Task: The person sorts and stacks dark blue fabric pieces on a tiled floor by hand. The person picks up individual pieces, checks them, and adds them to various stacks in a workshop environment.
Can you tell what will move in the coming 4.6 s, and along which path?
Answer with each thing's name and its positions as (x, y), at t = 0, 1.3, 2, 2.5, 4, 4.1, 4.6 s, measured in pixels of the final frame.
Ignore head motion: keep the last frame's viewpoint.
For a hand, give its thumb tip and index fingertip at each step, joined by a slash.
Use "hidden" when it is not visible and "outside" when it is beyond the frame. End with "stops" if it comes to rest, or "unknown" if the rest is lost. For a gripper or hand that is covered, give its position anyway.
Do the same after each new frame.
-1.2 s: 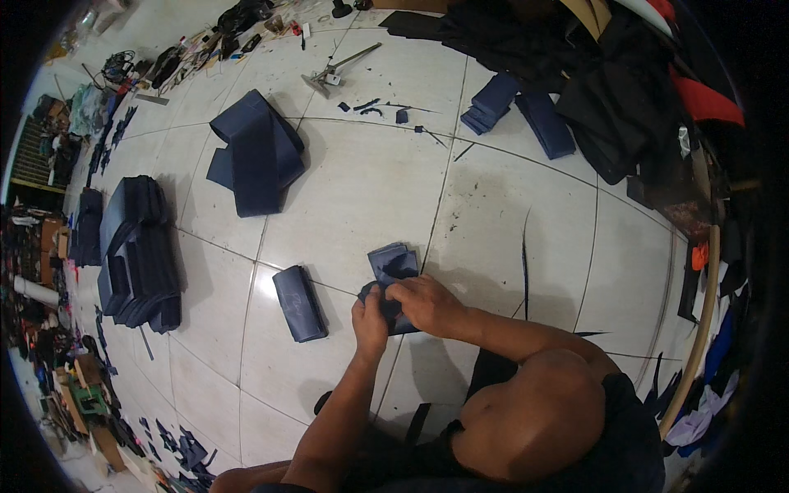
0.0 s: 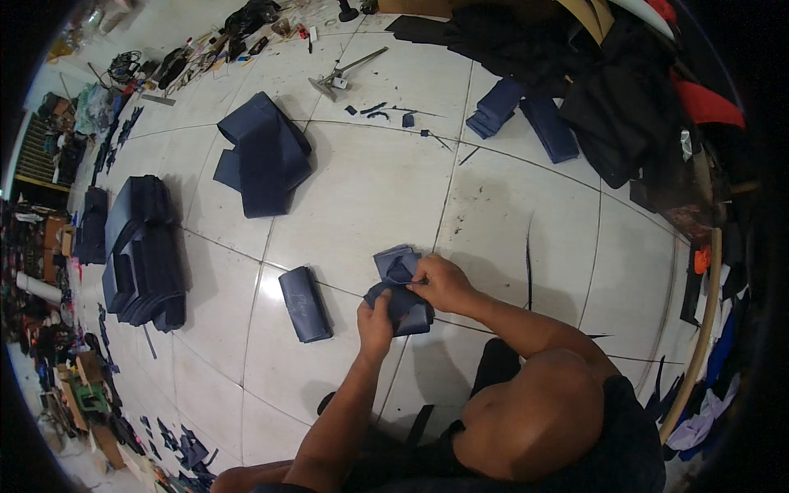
stack of dark blue fabric rectangles: (402, 279) (401, 282) (406, 288) (419, 282) (407, 271) (414, 265) (440, 261)
thin dark blue fabric piece: (397, 308) (383, 311) (170, 330) (255, 357) (248, 334) (257, 321) (261, 330)
left hand: (386, 291)/(397, 293) (371, 297)/(377, 299) (163, 330)/(164, 331) (271, 380)/(261, 369) (258, 337)/(247, 323) (267, 324)/(255, 307) (268, 332)/(261, 318)
right hand: (412, 285)/(418, 279) (410, 290)/(403, 280) (415, 279)/(431, 255) (414, 291)/(430, 274) (425, 298)/(425, 259) (434, 291)/(431, 257) (434, 270)/(441, 238)

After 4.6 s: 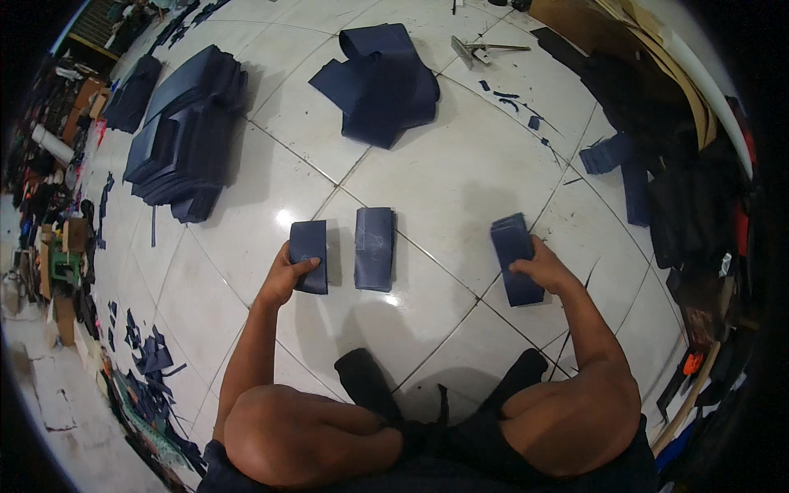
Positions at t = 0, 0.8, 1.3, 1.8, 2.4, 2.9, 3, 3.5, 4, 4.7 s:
stack of dark blue fabric rectangles: (517, 260) (531, 261) (531, 260) (530, 261) (516, 261) (522, 249) (523, 251) (539, 256) (338, 114) (181, 102)
stack of glossy blue fabric rectangles: (375, 249) (378, 248) (391, 254) (305, 264) (317, 264) (323, 260) (323, 259) (293, 299) (189, 434) (87, 361)
left hand: (319, 261)/(311, 244) (391, 248)/(363, 243) (409, 254)/(382, 239) (313, 263)/(304, 244) (331, 267)/(321, 252) (340, 278)/(316, 252) (340, 279)/(316, 253) (312, 303)/(286, 291) (189, 427)/(204, 420) (79, 346)/(98, 352)
right hand: (513, 266)/(522, 240) (528, 267)/(536, 242) (528, 266)/(537, 240) (526, 267)/(535, 242) (512, 274)/(532, 240) (529, 276)/(537, 235) (529, 279)/(538, 237) (541, 269)/(542, 233) (312, 112)/(352, 98) (171, 99)/(194, 93)

